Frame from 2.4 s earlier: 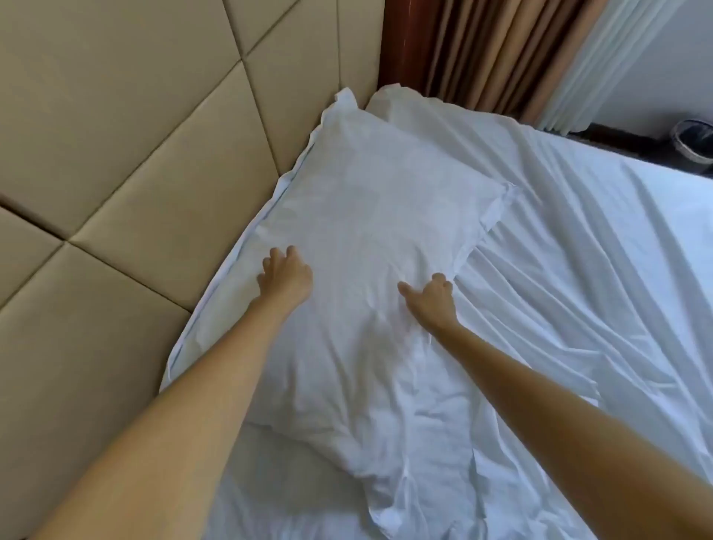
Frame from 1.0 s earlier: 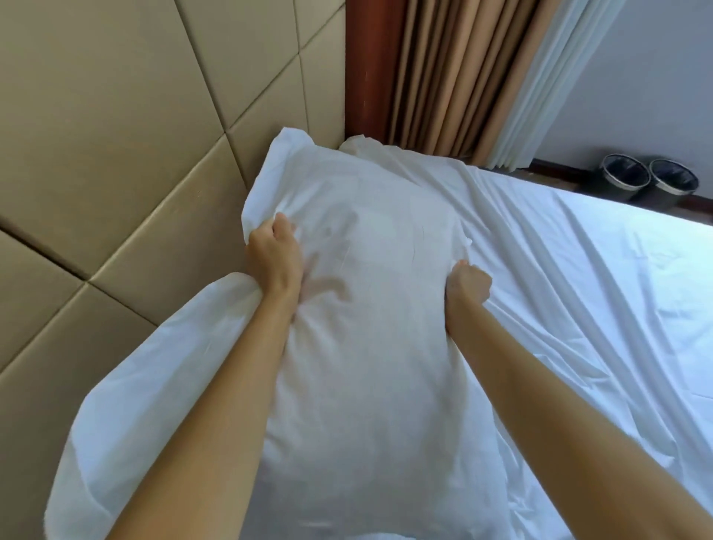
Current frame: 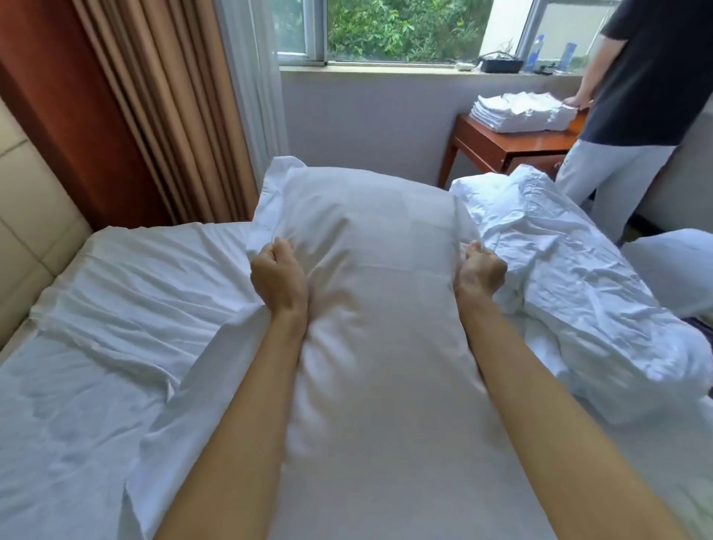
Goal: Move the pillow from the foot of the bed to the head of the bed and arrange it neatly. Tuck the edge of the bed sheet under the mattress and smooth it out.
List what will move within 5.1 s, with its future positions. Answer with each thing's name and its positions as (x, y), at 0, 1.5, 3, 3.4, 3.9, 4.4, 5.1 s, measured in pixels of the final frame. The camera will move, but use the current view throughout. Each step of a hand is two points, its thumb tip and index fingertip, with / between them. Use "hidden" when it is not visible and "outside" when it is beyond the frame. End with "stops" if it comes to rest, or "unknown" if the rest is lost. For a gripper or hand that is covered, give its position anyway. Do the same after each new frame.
white pillow: (381, 362) (531, 268) (474, 412) stops
white bed sheet: (173, 289) (173, 289) (173, 289) (173, 289) (173, 289) (173, 289) (161, 400)
left hand: (274, 241)/(296, 253) (547, 181)/(548, 193) (348, 468)/(362, 463) (202, 504)/(219, 503) (120, 491)/(130, 493) (144, 496)/(143, 483) (96, 505)/(102, 524)
right hand: (480, 243)/(468, 248) (616, 186)/(609, 192) (409, 396)/(398, 400) (274, 444)/(272, 453) (184, 444)/(176, 443) (186, 486)/(185, 446) outside/(83, 539)

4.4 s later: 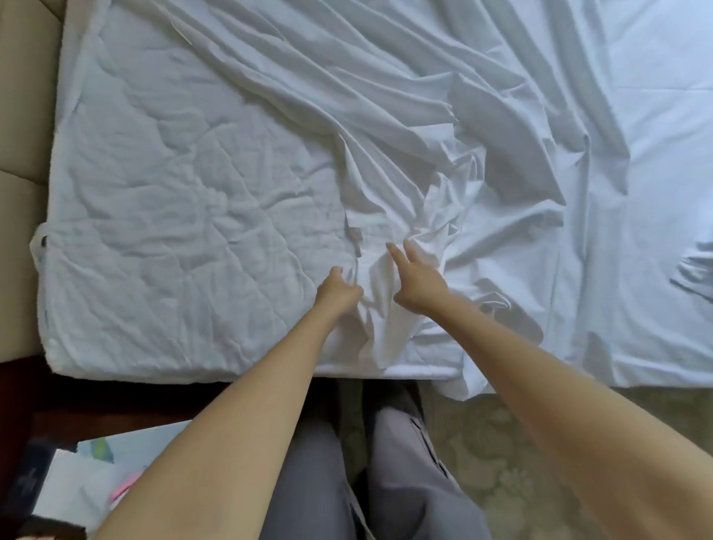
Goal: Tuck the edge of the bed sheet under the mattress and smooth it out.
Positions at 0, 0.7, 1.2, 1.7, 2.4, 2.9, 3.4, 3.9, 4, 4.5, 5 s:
white bed sheet: (535, 156) (492, 172) (468, 176) (414, 174) (308, 188) (305, 176) (289, 174) (256, 180) (263, 173) (302, 175) (307, 199)
left hand: (357, 289)/(339, 269) (308, 289)/(314, 306) (205, 286)/(210, 279) (212, 367)/(216, 354) outside (83, 377)/(77, 353) outside outside outside (7, 380)/(22, 357) (67, 413)/(52, 417)
right hand: (403, 290)/(389, 241) (342, 354)/(343, 344) (303, 318)/(304, 264) (269, 313)/(267, 305) (32, 365)/(47, 383) (49, 343)/(73, 347) (52, 315)/(51, 309) (16, 337)/(17, 336) (23, 335)/(29, 329) (86, 356)/(94, 339) (149, 384)/(162, 343)

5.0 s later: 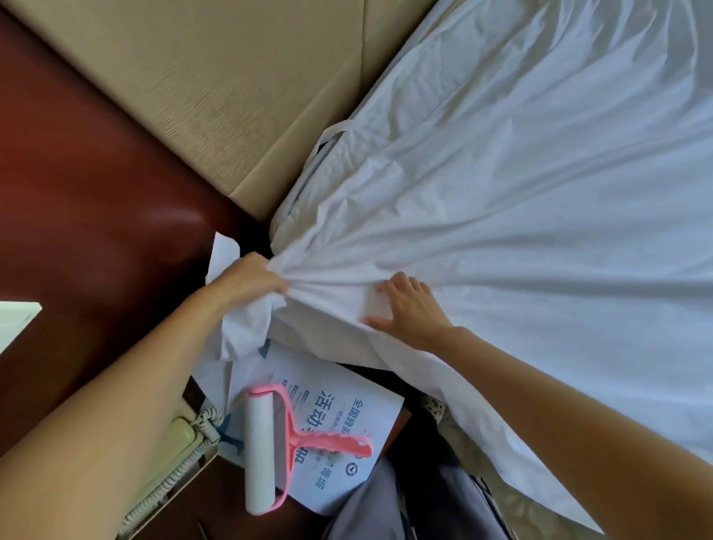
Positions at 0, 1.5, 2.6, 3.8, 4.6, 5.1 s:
white bed sheet: (546, 234) (511, 187) (533, 128) (485, 153) (489, 154) (463, 164)
left hand: (287, 293)/(276, 288) (304, 190)/(279, 178) (292, 146)/(285, 147) (314, 225)/(290, 221) (250, 235)/(255, 226) (263, 226)/(249, 211)
right hand: (362, 315)/(380, 284) (372, 213)/(357, 210) (359, 123)/(369, 137) (315, 186)/(327, 178) (326, 193)/(329, 189) (315, 178)/(322, 167)

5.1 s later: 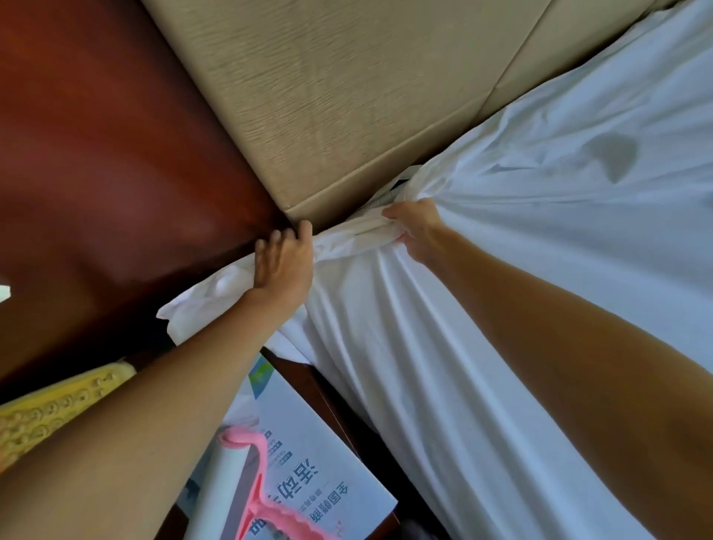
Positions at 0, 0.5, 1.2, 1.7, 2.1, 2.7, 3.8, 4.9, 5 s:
white bed sheet: (568, 267) (564, 262) (561, 264) (567, 264) (553, 274) (542, 256) (519, 244) (582, 251) (596, 247)
left hand: (308, 251)/(299, 228) (292, 284)/(279, 279) (297, 299)/(310, 294) (292, 240)/(287, 234) (334, 274)/(345, 255) (350, 250)/(334, 218) (329, 250)/(314, 241) (368, 230)/(372, 230) (396, 229)/(398, 210)
right hand: (384, 217)/(395, 207) (381, 209)/(393, 204) (369, 228)/(367, 223) (352, 205)/(345, 200) (386, 207)/(396, 228) (368, 226)/(365, 198) (340, 226)/(346, 225) (424, 224)/(415, 191) (442, 217)/(437, 185)

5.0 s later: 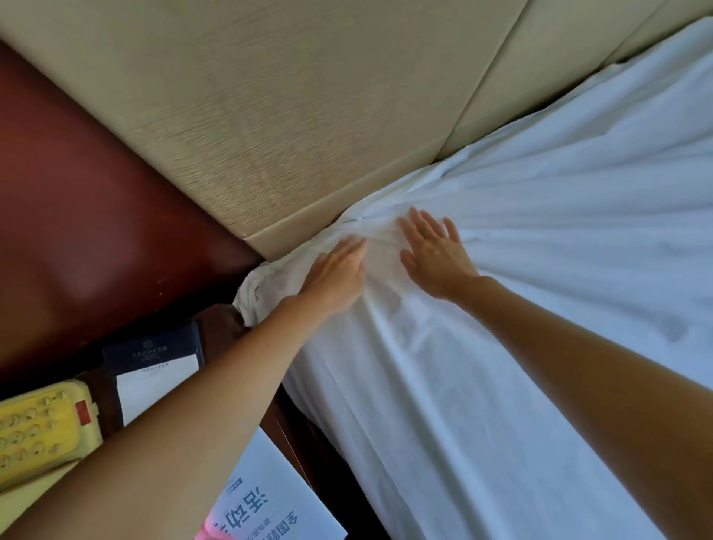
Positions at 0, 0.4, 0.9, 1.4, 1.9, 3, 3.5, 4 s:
white bed sheet: (546, 284) (562, 260) (581, 251) (559, 282) (541, 295) (548, 280) (515, 315) (538, 273)
left hand: (358, 257)/(363, 237) (379, 227)/(389, 185) (407, 198)/(403, 199) (403, 188)/(403, 179) (376, 214)/(389, 191) (354, 276)/(363, 231) (386, 231)/(371, 209) (372, 266)/(361, 225)
right hand: (404, 247)/(402, 215) (452, 198)/(447, 161) (461, 175)/(455, 168) (475, 162)/(464, 154) (456, 178)/(454, 146) (446, 227)/(444, 190) (408, 215)/(413, 177) (428, 240)/(421, 200)

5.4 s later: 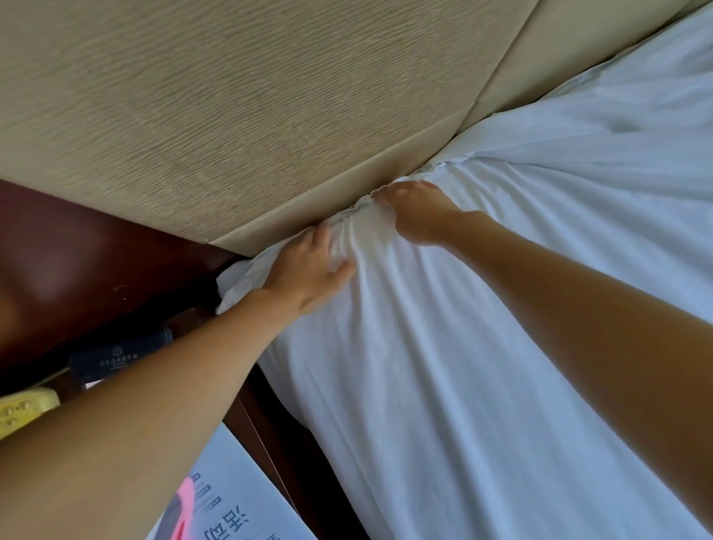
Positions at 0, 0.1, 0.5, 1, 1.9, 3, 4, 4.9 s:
white bed sheet: (513, 323) (509, 322) (508, 347) (509, 283) (612, 424) outside (686, 245) (642, 233)
left hand: (348, 259)/(329, 244) (351, 258)/(328, 245) (322, 283)/(297, 258) (307, 269)/(295, 251) (281, 362)/(266, 314) (582, 198)/(557, 187) (629, 75)/(612, 73) (537, 107)/(558, 85)
right hand: (400, 204)/(374, 190) (393, 198)/(377, 196) (383, 221)/(359, 204) (368, 240)/(346, 204) (369, 401)/(351, 358) (668, 247)/(649, 212) (680, 107)/(640, 145) (678, 55)/(673, 52)

